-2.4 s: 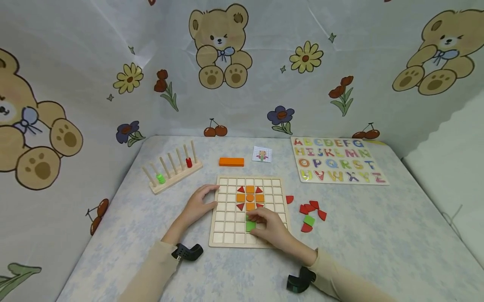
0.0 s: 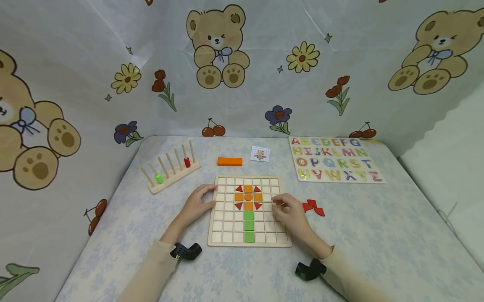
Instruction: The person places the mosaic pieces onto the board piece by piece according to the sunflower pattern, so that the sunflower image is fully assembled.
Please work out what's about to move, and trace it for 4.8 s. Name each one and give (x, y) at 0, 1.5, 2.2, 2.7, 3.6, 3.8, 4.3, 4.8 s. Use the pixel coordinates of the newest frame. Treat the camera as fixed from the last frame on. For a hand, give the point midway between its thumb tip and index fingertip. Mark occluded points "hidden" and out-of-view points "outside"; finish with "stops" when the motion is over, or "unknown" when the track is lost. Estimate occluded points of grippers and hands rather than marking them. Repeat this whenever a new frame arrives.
red quarter-circle tile: hidden (290, 198) (259, 224) stops
red quarter-circle tile: (301, 207) (301, 207) (301, 207) (301, 207) (296, 204) (296, 203) (294, 203) (264, 213)
right hand: (274, 205) (288, 196) (258, 225) (259, 222) (297, 203) (297, 203) (296, 201) (265, 211)

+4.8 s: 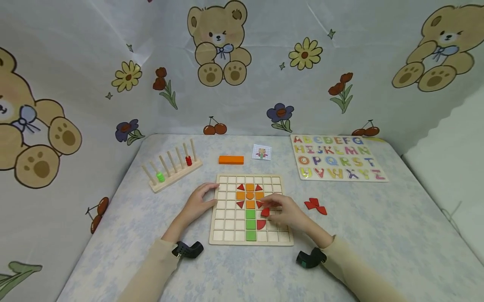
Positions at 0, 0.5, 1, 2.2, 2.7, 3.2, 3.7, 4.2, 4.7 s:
red quarter-circle tile: (309, 205) (309, 205) (310, 204) (271, 213) stops
red quarter-circle tile: (314, 201) (314, 201) (314, 201) (314, 201) (314, 201) (313, 201) (307, 202) (299, 200) (240, 210)
right hand: (267, 210) (264, 210) (313, 200) (269, 214) (283, 205) (316, 200) (310, 202) (303, 200) (242, 210)

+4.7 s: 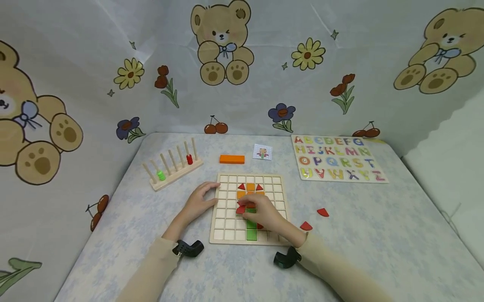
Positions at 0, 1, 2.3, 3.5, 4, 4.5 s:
red quarter-circle tile: (241, 210) (231, 213) stops
red quarter-circle tile: (323, 212) (323, 212) (318, 210) (311, 212) (249, 211) (240, 214)
right hand: (243, 209) (232, 214) (324, 209) (309, 209) (245, 210) (237, 212)

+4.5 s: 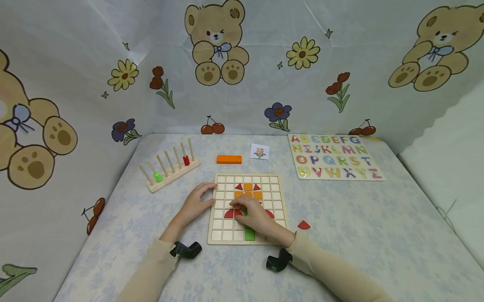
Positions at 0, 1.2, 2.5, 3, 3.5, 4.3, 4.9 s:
red quarter-circle tile: (304, 225) (301, 226) (293, 228) (295, 224) (295, 221) (239, 221) (240, 221)
right hand: (234, 212) (304, 226) (294, 227) (297, 222) (297, 219) (239, 221) (238, 223)

